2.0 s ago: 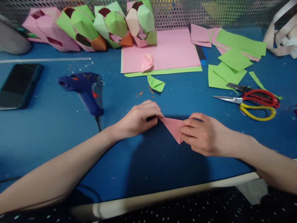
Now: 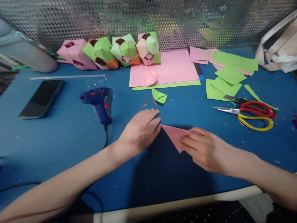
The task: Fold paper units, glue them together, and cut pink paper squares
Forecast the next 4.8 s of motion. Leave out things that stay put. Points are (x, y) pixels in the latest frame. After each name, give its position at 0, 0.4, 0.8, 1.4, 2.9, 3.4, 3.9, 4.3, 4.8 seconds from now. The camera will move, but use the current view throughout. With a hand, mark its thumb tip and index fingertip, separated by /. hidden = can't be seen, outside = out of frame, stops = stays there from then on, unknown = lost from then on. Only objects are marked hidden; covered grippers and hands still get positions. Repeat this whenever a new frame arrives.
pink origami paper square: (179, 137) (179, 136) (179, 136) (181, 137) (179, 128) (179, 131) (178, 128) (174, 131) (172, 131)
left hand: (162, 126)/(161, 122) (176, 152)/(175, 136) (178, 149)/(176, 135) (177, 146)/(172, 131) (165, 130)/(166, 130) (167, 123)/(164, 122) (162, 120)/(165, 123) (160, 117)/(163, 120) (156, 117)/(162, 120)
right hand: (190, 151)/(186, 151) (189, 150)/(185, 150) (187, 150)/(187, 151) (200, 142)/(194, 133) (190, 130)/(189, 110) (189, 130)/(183, 114) (190, 124)/(186, 125) (187, 131)/(176, 129) (183, 135)/(176, 134)

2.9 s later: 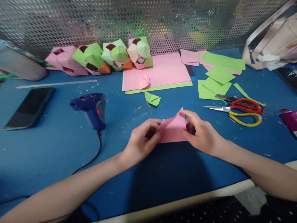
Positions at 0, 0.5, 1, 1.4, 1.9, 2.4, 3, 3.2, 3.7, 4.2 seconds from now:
pink origami paper square: (173, 129) (173, 132) (172, 129) (168, 132) (167, 132) (168, 132) (169, 133) (169, 133) (169, 139) (170, 132)
left hand: (159, 132)/(160, 132) (161, 125)/(158, 125) (155, 123)/(159, 125) (153, 120)/(157, 122) (150, 120)/(156, 123) (168, 141)/(167, 141) (166, 142)/(161, 135) (167, 143)/(162, 131) (159, 134)/(164, 131) (160, 128)/(163, 125)
right hand: (184, 131)/(181, 111) (183, 130)/(176, 115) (183, 124)/(180, 126) (180, 131)/(170, 130) (177, 135)/(170, 135) (177, 136)/(170, 134) (186, 131)/(183, 135) (189, 130)/(186, 138) (181, 131)/(177, 126) (181, 131)/(178, 111)

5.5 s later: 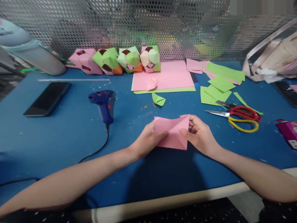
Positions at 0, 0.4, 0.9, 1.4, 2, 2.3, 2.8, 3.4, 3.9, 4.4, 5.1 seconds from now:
pink origami paper square: (173, 132) (174, 135) (172, 133) (173, 135) (175, 142) (175, 147) (178, 151) (173, 148) (174, 148) stops
left hand: (170, 130)/(172, 123) (173, 133)/(172, 123) (170, 131)/(173, 124) (170, 133)/(170, 128) (169, 133)/(175, 132) (172, 137)/(175, 140) (174, 141)/(177, 147) (174, 134)/(174, 138) (173, 134)/(175, 135) (170, 133)/(173, 135) (170, 131)/(169, 136)
right hand: (179, 132)/(181, 119) (181, 130)/(181, 126) (180, 129)/(180, 129) (181, 127)/(179, 128) (181, 130)/(181, 127) (180, 133)/(178, 136) (177, 136)/(179, 143) (178, 137)/(179, 141) (177, 137)/(179, 140) (176, 138)/(180, 140) (175, 141)/(178, 143)

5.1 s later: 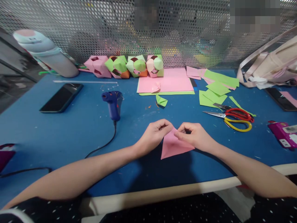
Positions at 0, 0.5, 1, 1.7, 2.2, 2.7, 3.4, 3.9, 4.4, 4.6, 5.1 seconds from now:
pink origami paper square: (174, 143) (174, 139) (174, 140) (173, 139) (172, 140) (174, 140) (175, 134) (175, 137) (174, 141) (175, 141) (177, 131)
left hand: (172, 126)/(171, 131) (172, 131)/(170, 134) (173, 131)/(173, 132) (173, 131)/(174, 130) (171, 131)/(172, 132) (175, 131)/(175, 131) (172, 126)/(176, 127) (174, 131)/(176, 129) (173, 133)/(172, 135) (173, 134)/(171, 136) (172, 130)/(167, 131)
right hand: (176, 135)/(179, 138) (179, 131)/(179, 135) (180, 131)/(176, 132) (184, 134)/(174, 134) (177, 134)/(175, 134) (180, 132)/(176, 133) (182, 128)/(178, 129) (181, 131)/(177, 132) (180, 131)/(178, 134) (183, 127)/(181, 131) (179, 127)/(181, 129)

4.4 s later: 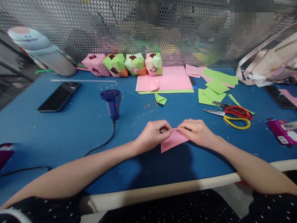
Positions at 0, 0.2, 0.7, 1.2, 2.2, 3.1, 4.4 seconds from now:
pink origami paper square: (174, 139) (174, 139) (177, 129) (175, 132) (175, 130) (174, 135) (175, 134)
left hand: (172, 131)/(171, 133) (172, 132)/(170, 134) (171, 129)/(166, 129) (172, 127)/(166, 127) (170, 126)/(166, 126) (173, 124)/(167, 127) (174, 126)/(175, 127)
right hand: (179, 129)/(177, 132) (182, 124)/(180, 129) (178, 125)/(180, 127) (180, 126)/(175, 124) (180, 124)/(181, 118) (177, 126)/(175, 123) (176, 127)/(175, 127)

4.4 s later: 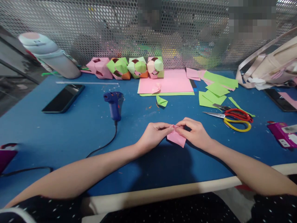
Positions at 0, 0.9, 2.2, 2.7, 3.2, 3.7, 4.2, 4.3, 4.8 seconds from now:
pink origami paper square: (176, 136) (176, 139) (176, 143) (177, 137) (177, 135) (175, 128) (175, 132) stops
left hand: (175, 128)/(176, 129) (175, 128)/(175, 132) (174, 133)/(176, 136) (173, 130)/(173, 133) (172, 132)/(171, 135) (170, 126)/(166, 129) (170, 131)/(176, 130) (170, 130)/(176, 129) (168, 130)/(175, 130)
right hand: (177, 129)/(176, 129) (178, 130)/(176, 132) (177, 133)/(179, 138) (178, 130)/(176, 132) (178, 131)/(176, 131) (180, 127)/(176, 120) (178, 129)/(177, 126) (178, 129)/(177, 125) (178, 130)/(177, 131)

